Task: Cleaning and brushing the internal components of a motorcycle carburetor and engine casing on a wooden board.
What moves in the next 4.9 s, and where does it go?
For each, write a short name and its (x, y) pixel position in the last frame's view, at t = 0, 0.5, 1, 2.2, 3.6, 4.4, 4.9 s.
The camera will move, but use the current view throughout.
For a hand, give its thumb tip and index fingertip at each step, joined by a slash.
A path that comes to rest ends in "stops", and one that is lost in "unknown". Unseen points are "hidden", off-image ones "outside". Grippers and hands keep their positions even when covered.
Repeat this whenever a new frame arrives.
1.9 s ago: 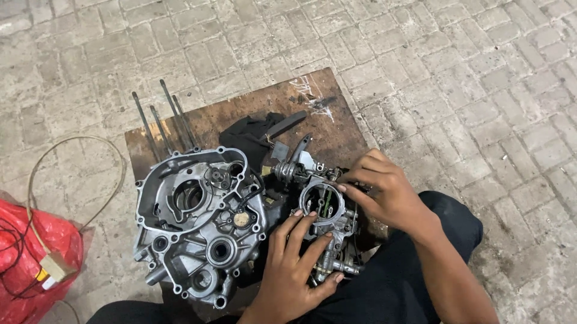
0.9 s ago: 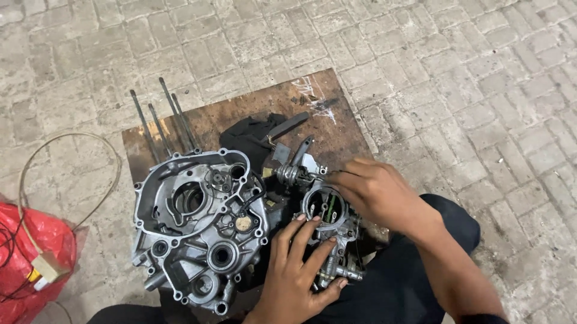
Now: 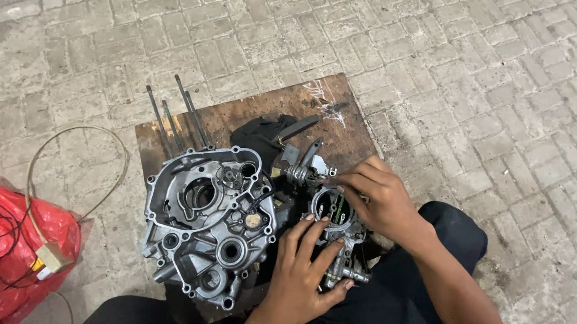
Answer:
right hand: (342, 191)/(335, 183) (328, 184)/(331, 182) (336, 180)/(335, 179) (328, 185)/(332, 184) (329, 182)/(332, 181) (330, 179)/(341, 182) (326, 183)/(333, 183)

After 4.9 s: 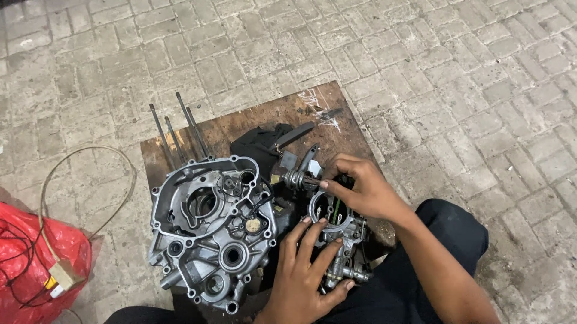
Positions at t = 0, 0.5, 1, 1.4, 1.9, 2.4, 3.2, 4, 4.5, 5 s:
thin brown abrasive stick: (323, 183) (317, 181) (368, 159) (362, 198) (344, 201) (339, 207) (336, 261) (332, 254) (369, 184) (364, 176)
left hand: (353, 279)/(343, 243) (353, 280)/(342, 242) (354, 282)/(343, 243) (355, 280)/(342, 242) (354, 280)/(342, 243) (354, 280)/(342, 242) (336, 271)/(331, 264) (322, 262)/(320, 266) (353, 281)/(328, 240) (346, 280)/(294, 231)
right hand: (323, 186)/(330, 186) (320, 185)/(327, 183) (373, 167)/(372, 165) (365, 202)/(363, 199) (345, 209)/(345, 203) (339, 215)/(338, 208) (345, 267)/(340, 261) (331, 275)/(330, 258) (373, 197)/(364, 183) (360, 179)/(357, 173)

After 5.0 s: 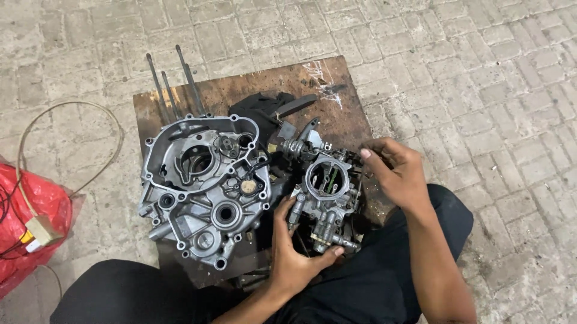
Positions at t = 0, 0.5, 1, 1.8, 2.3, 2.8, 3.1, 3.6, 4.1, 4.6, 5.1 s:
metal carburetor: (326, 193) (330, 195) (329, 194) (334, 195) (346, 185) (337, 181) (340, 182) (336, 175) (338, 171) stops
thin brown abrasive stick: (368, 151) (359, 174) (358, 172) (367, 175) (383, 175) (369, 177) (370, 187) (360, 179) (363, 170) (362, 173) (365, 182)
left hand: (339, 250)/(292, 199) (347, 256)/(305, 200) (350, 259)/(307, 205) (348, 257)/(315, 207) (335, 245)/(331, 192) (321, 245)/(323, 177) (330, 235)/(328, 164) (337, 216)/(338, 164) (341, 240)/(334, 209) (353, 203)/(339, 189) (355, 205)/(340, 190)
right hand: (363, 154)/(361, 148) (356, 179)/(355, 173) (355, 179)/(364, 181) (361, 185)/(369, 183) (377, 184)/(377, 183) (366, 186)/(363, 188) (360, 190)/(356, 193) (352, 188)/(352, 193) (356, 174)/(356, 177) (358, 182)/(363, 181) (362, 192)/(361, 189)

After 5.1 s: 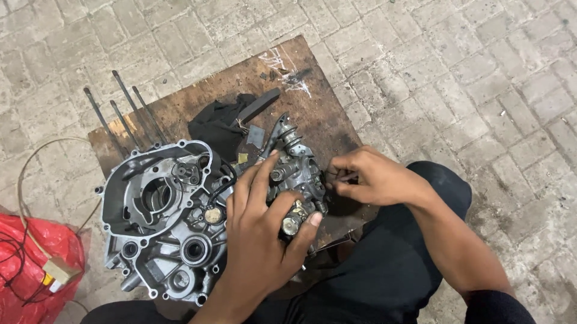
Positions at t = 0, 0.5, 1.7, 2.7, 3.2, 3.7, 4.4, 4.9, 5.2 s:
metal carburetor: (298, 181) (299, 184) (301, 182) (302, 184) (302, 185) (303, 186) (305, 187) stops
left hand: (318, 219)/(303, 202) (318, 220)/(304, 204) (320, 222)/(304, 203) (330, 232)/(294, 184) (322, 226)/(283, 163) (317, 225)/(285, 165) (316, 229)/(290, 166) (316, 234)/(292, 169) (315, 234)/(294, 168)
right hand: (341, 190)/(339, 186) (336, 183)/(337, 180) (342, 195)/(340, 190) (336, 182)/(336, 180) (334, 175)/(338, 173) (339, 188)/(341, 182) (342, 197)/(338, 195) (335, 175)/(339, 176) (333, 179)/(331, 172)

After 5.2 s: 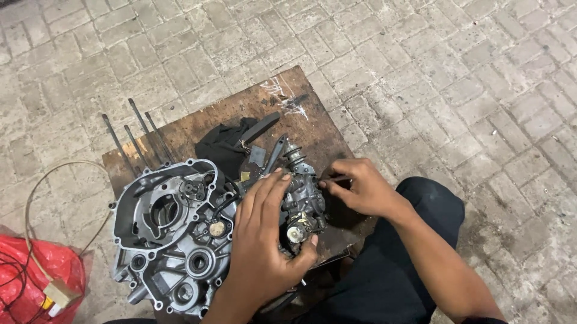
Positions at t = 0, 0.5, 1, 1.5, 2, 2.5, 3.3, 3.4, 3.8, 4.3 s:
thin brown abrasive stick: (335, 179) (329, 176) (324, 177) (324, 180) (324, 182) (329, 183) (336, 184) (335, 183) (327, 180) (326, 181)

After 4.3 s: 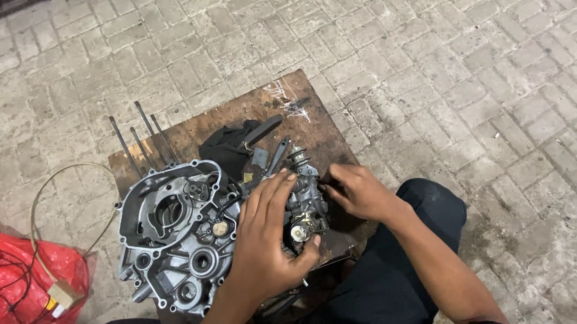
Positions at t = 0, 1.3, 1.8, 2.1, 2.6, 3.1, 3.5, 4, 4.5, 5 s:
thin brown abrasive stick: (328, 183) (341, 177) (327, 192) (328, 196) (333, 209) (334, 203) (336, 192) (339, 198) (338, 195) (330, 195)
left hand: (315, 240)/(295, 180) (314, 241)/(294, 180) (311, 247)/(289, 187) stops
right hand: (331, 191)/(331, 181) (331, 184)/(329, 186) (337, 198)/(333, 194) (337, 206)/(326, 197) (334, 217)/(333, 214) (341, 210)/(328, 211) (337, 198)/(335, 200) (340, 207)/(334, 206) (337, 201)/(334, 201) (334, 200)/(338, 201)

